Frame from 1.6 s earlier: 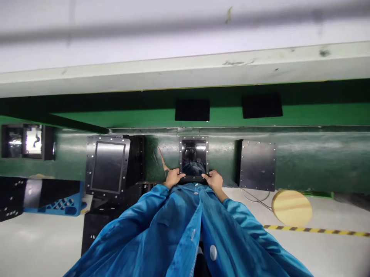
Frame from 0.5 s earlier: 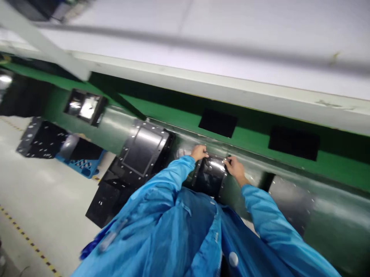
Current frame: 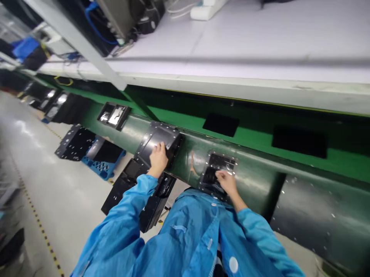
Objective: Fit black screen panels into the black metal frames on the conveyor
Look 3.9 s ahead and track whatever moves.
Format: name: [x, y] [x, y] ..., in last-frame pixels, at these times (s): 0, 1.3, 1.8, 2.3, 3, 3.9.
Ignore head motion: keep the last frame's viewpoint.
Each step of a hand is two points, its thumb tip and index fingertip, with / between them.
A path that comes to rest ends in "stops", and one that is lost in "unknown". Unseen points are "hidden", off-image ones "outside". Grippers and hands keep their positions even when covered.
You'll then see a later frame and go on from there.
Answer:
black metal cover plate: [156, 145] [229, 181] [319, 221] [311, 214] stops
black metal cover plate with yellow and white labels: hidden [162, 146] [162, 146] [158, 144] [216, 172] [201, 169]
left hand: [164, 153]/[163, 143] [211, 177]/[211, 177] [272, 200]/[275, 196] [156, 140]/[148, 137] unknown

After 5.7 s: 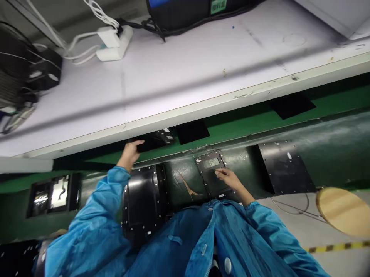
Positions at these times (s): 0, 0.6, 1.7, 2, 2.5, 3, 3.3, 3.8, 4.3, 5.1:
black metal cover plate with yellow and white labels: [142, 202] [142, 202] [142, 202] [142, 202] [142, 202] [142, 202] [142, 202] [143, 195] [166, 196] [217, 183]
black metal frame: [214, 175] [244, 196] [244, 196] [239, 195] [234, 183] [237, 188] [219, 177] [219, 193] [328, 271] hidden
glossy black screen panel: [155, 140] [210, 173] [209, 169] [209, 170] [210, 174] [210, 180] [212, 184] [213, 172] [210, 176] hidden
left hand: [149, 141]/[141, 139] [229, 198]/[222, 196] [211, 194]/[207, 196] [212, 196]/[207, 198] [211, 197]/[207, 199] [201, 168]/[196, 163] [200, 167]/[196, 165] [172, 178]/[159, 172] [153, 199]/[147, 194] [204, 185]/[203, 182]
right hand: [215, 173]/[214, 172] [223, 171]/[224, 172] [220, 172]/[223, 164] [230, 189]/[232, 182] [230, 191]/[233, 189] [218, 163]/[219, 156] [217, 163]/[217, 160] [219, 161]/[221, 159] [209, 189]/[205, 185] [223, 175]/[225, 174]

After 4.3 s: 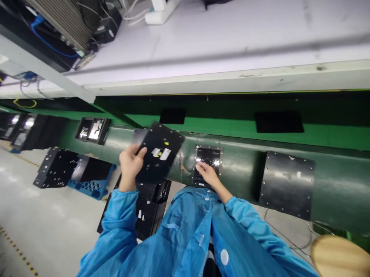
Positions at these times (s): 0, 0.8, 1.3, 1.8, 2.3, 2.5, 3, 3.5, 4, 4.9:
black metal cover plate with yellow and white labels: [158, 153] [207, 167] [282, 185] [284, 181] stops
black metal cover plate with white labels: [138, 137] [138, 137] [138, 137] [135, 149] [145, 156] [185, 165] [188, 160] [175, 157] [139, 147] [144, 152]
black metal frame: hidden hidden hidden hidden hidden [199, 165] [195, 154] [199, 166] [203, 159] [204, 157]
glossy black screen panel: [172, 116] [172, 116] [172, 116] [172, 116] [172, 116] [172, 116] [172, 116] [172, 116] [172, 116] [125, 101]
left hand: [148, 149]/[145, 146] [197, 167]/[197, 165] unknown
right hand: [196, 166]/[196, 164] [218, 166]/[220, 167] [304, 184]/[307, 190] [232, 161]/[233, 162] [174, 148]/[178, 148] [193, 157]/[197, 158] [190, 157]/[195, 158] [205, 157]/[204, 156] [215, 142]/[217, 144] [153, 108]/[158, 109]

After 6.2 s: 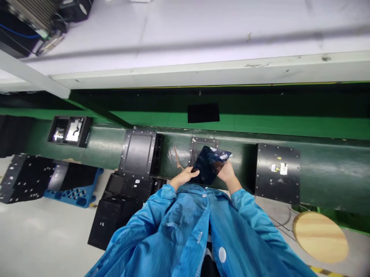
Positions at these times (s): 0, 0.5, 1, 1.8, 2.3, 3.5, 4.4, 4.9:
black metal cover plate with white labels: [138, 153] [138, 153] [138, 153] [138, 153] [138, 153] [135, 153] [202, 162] [265, 171]
black metal frame: [202, 148] [202, 148] [202, 148] [202, 159] [202, 162] [202, 163] hidden hidden
glossy black screen panel: [209, 165] [202, 156] [201, 158] [202, 158] [202, 162] [202, 162] hidden hidden
left hand: [201, 172]/[201, 172] [194, 164]/[191, 162] [192, 168]/[187, 167] [191, 174]/[186, 173] [194, 147]/[191, 143] [146, 160]/[142, 152] [190, 162]/[190, 163] unknown

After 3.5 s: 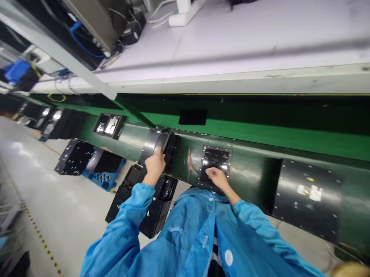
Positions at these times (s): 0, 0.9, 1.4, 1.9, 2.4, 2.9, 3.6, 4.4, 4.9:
black metal cover plate with white labels: [155, 148] [215, 170] [291, 192] [310, 194] stops
black metal cover plate with white labels: hidden [155, 149] [155, 149] [158, 146] [177, 154] [210, 167] [197, 162] [161, 145] [160, 149]
black metal frame: hidden hidden hidden hidden hidden [210, 165] [205, 167] [221, 165] [221, 170]
glossy black screen panel: [193, 117] [193, 117] [193, 117] [193, 117] [193, 117] [193, 117] [193, 117] [193, 117] [176, 109]
left hand: [163, 156]/[160, 149] [203, 167]/[203, 168] unknown
right hand: [207, 171]/[206, 171] [228, 169]/[229, 172] [319, 196]/[315, 202] [267, 176]/[267, 176] [179, 149]/[183, 150] [208, 165]/[211, 162] [201, 161]/[208, 158] [236, 160]/[239, 164] [236, 166]/[238, 171]

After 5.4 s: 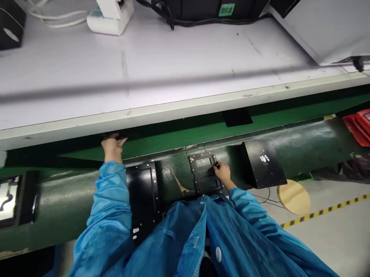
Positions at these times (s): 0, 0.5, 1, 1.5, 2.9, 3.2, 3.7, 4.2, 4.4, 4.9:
black metal frame: [206, 172] [237, 190] [237, 190] [237, 190] [230, 180] [223, 174] [227, 178] [228, 170] [223, 161] [222, 180]
glossy black screen panel: [119, 136] [224, 175] [216, 179] [211, 177] [210, 174] [209, 173] [210, 176] stops
left hand: [122, 135]/[121, 134] [213, 186]/[207, 184] [204, 194]/[200, 195] [201, 191]/[196, 192] [202, 194]/[196, 195] [202, 193]/[196, 195] [202, 197]/[197, 197] [195, 163]/[188, 163] stops

